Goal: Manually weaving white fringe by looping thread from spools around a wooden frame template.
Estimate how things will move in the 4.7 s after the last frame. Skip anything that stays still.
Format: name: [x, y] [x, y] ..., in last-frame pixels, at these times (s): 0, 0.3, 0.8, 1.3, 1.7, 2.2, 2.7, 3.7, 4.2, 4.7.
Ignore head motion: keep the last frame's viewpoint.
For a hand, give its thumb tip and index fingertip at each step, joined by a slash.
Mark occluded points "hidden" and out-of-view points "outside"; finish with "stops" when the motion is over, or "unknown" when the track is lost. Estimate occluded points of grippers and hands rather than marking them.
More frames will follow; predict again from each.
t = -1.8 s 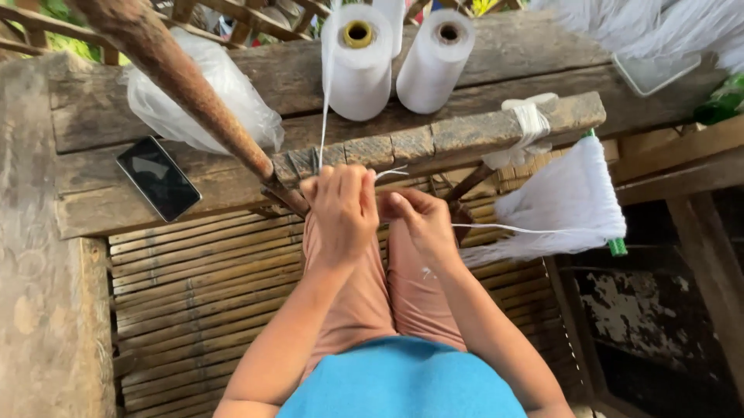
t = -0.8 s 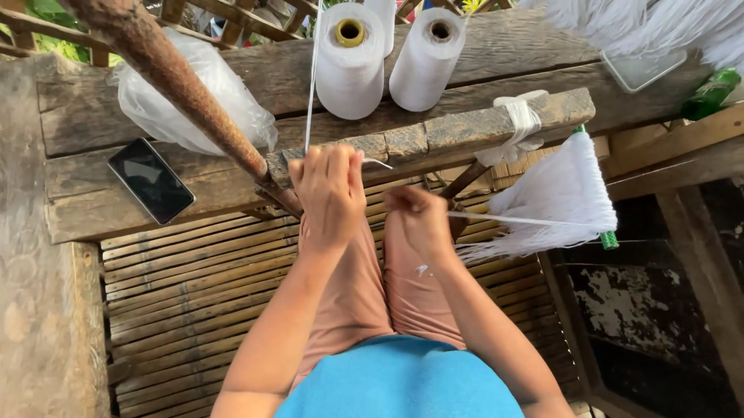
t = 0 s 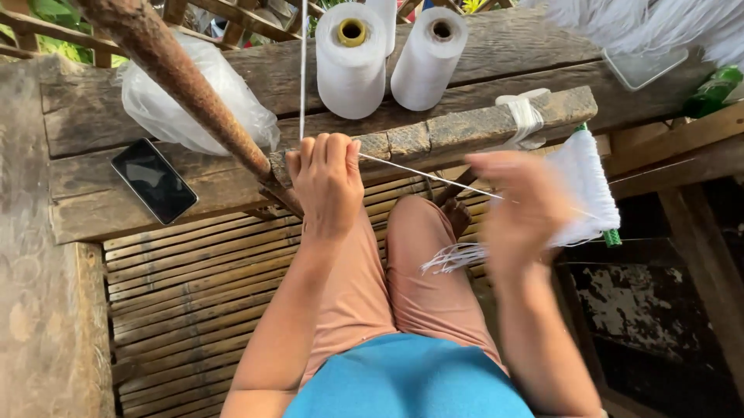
white thread strand: [395, 165] [377, 166] [382, 186] [381, 156] [355, 215] [390, 161] [371, 220] [389, 229] [400, 166] [350, 175]
left hand: [354, 142]/[346, 156] [371, 172]/[361, 187] [310, 165]/[308, 177] [374, 149]/[365, 166] [330, 204]/[333, 213] [366, 139]/[354, 156] [353, 207]/[349, 219] [375, 222]/[370, 229] [367, 145]/[360, 159] [390, 209]/[384, 217]
right hand: [531, 172]/[488, 169] [398, 198]/[390, 193] [673, 225]/[676, 238] [405, 187]/[394, 189] [525, 253]/[532, 253] [434, 174]/[421, 172] [491, 242]/[491, 245] [436, 231]/[432, 234] [557, 164]/[524, 172] [404, 223]/[399, 219]

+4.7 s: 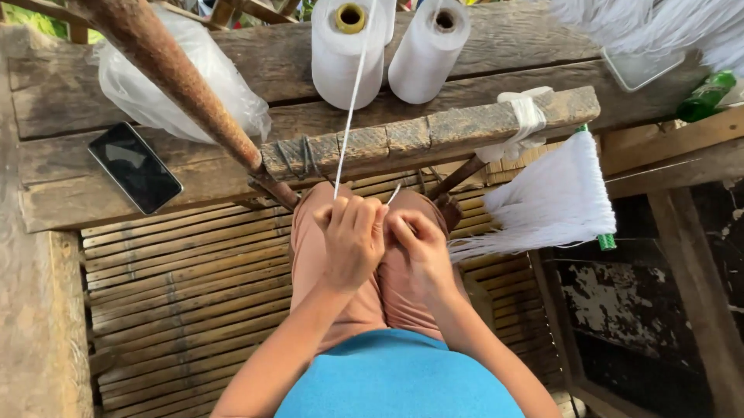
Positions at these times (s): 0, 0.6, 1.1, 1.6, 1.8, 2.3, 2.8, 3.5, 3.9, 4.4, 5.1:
white thread strand: [341, 168] [348, 158] [398, 229] [395, 159] [385, 156] [326, 142] [366, 216] [377, 161] [388, 227] [396, 155] [404, 215]
left hand: [381, 206]/[375, 214] [396, 212]/[389, 220] [374, 219]/[370, 230] [357, 133]/[347, 151] [361, 131]/[349, 148] [375, 175]/[372, 183] [314, 203]/[317, 209] [365, 155]/[363, 167] [358, 224]/[360, 231] [363, 133]/[353, 148] [376, 205]/[376, 214]
right hand: [395, 220]/[390, 216] [395, 215]/[390, 212] [547, 251]/[548, 255] [469, 163]/[453, 162] [417, 167]/[406, 168] [382, 195]/[372, 186] [591, 248]/[595, 253] [379, 197]/[372, 193] [476, 233]/[470, 239] [540, 161]/[502, 167] [514, 238]/[514, 243]

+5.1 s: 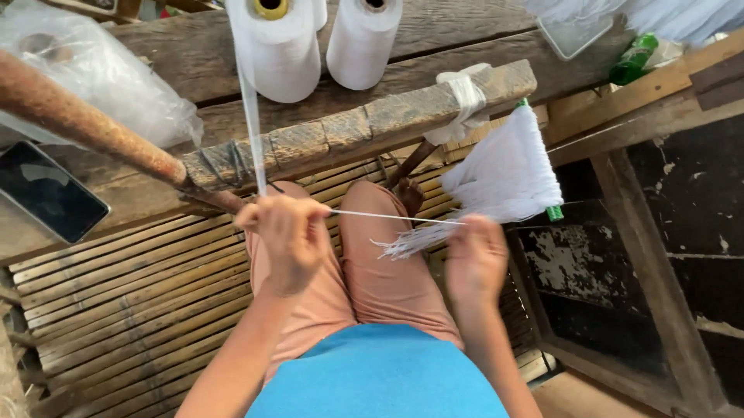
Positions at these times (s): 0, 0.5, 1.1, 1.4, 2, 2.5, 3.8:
white thread strand: [355, 212] [336, 154] [380, 218] [334, 172] [331, 159] [332, 187] [349, 181]
left hand: [321, 207]/[323, 217] [291, 130]/[284, 149] [359, 212]/[354, 218] [267, 158]/[264, 171] [318, 161]/[314, 173] [267, 174]/[264, 182] [279, 167]/[278, 177]
right hand: [468, 221]/[468, 226] [448, 172]/[403, 163] [418, 210]/[413, 214] [650, 175]/[639, 186] [334, 186]/[325, 176] [564, 209]/[572, 216] [671, 169]/[640, 179]

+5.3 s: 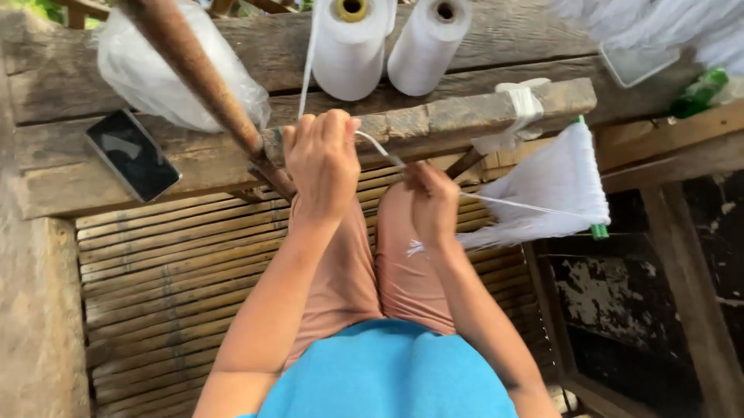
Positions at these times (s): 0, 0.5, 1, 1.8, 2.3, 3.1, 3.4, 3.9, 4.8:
white thread strand: [372, 140] [397, 217] [391, 144] [380, 195] [398, 148] [376, 187] [394, 147] [340, 134] [382, 146]
left hand: [357, 126]/[346, 143] [372, 211]/[372, 217] [356, 122]/[345, 138] [331, 176]/[332, 182] [372, 124]/[358, 140] [317, 166]/[314, 173] [361, 122]/[347, 138] [399, 183]/[392, 192] [365, 121]/[353, 137]
right hand: [402, 178]/[396, 175] [478, 225]/[471, 232] [573, 182]/[511, 157] [565, 239]/[567, 244] [438, 166]/[421, 164] [624, 241]/[626, 249] [566, 159]/[526, 159] [403, 183]/[395, 175] [407, 174]/[400, 171]

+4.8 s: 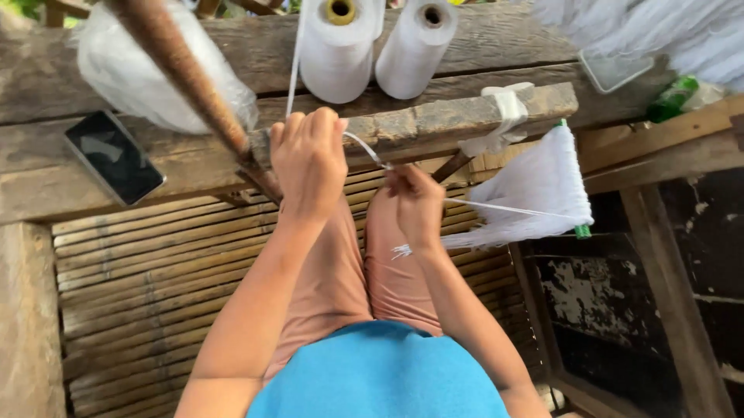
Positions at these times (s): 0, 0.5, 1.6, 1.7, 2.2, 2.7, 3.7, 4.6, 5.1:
white thread strand: [364, 145] [357, 200] [398, 205] [379, 199] [382, 149] [332, 143] [379, 139] [401, 136] [380, 135]
left hand: [345, 119]/[334, 136] [314, 183]/[314, 192] [378, 192]/[374, 201] [342, 185]/[346, 195] [346, 125]/[336, 140] [392, 190]/[389, 198] [378, 133]/[366, 145] [367, 113]/[358, 131] [372, 111]/[361, 128]
right hand: [390, 173]/[383, 170] [502, 234]/[501, 235] [418, 199]/[413, 203] [480, 221]/[477, 224] [556, 191]/[503, 162] [392, 192]/[386, 187] [387, 174]/[385, 169] [481, 151]/[451, 159] [395, 183]/[388, 181]

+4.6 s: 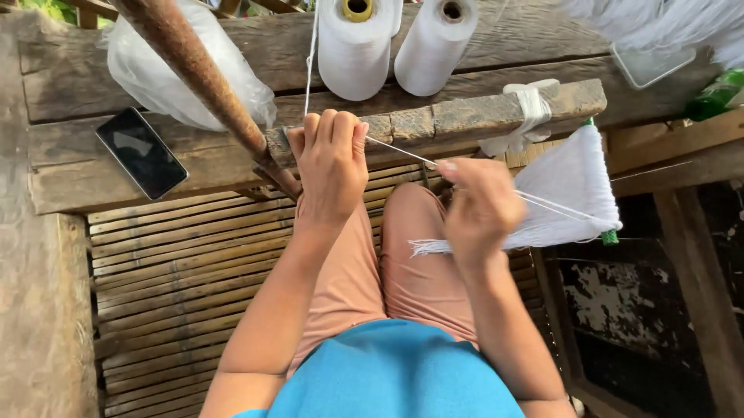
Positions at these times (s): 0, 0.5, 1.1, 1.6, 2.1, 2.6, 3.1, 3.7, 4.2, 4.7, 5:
white thread strand: [395, 149] [378, 144] [402, 211] [388, 155] [378, 140] [358, 151] [398, 211] [394, 144] [383, 149] [377, 167] [369, 200]
left hand: [361, 124]/[353, 141] [368, 122]/[357, 138] [369, 197]/[373, 206] [351, 128]/[341, 145] [365, 118]/[356, 132] [403, 183]/[393, 190] [344, 191]/[348, 201] [370, 116]/[358, 134] [372, 138]/[366, 153] [420, 218]/[414, 230] [314, 182]/[313, 189]
right hand: [476, 166]/[445, 173] [395, 192]/[388, 190] [488, 230]/[481, 237] [581, 185]/[523, 176] [411, 182]/[403, 187] [406, 182]/[397, 176] [594, 256]/[592, 261] [424, 158]/[416, 156] [377, 181]/[371, 174] [440, 212]/[437, 217] [610, 251]/[627, 255]

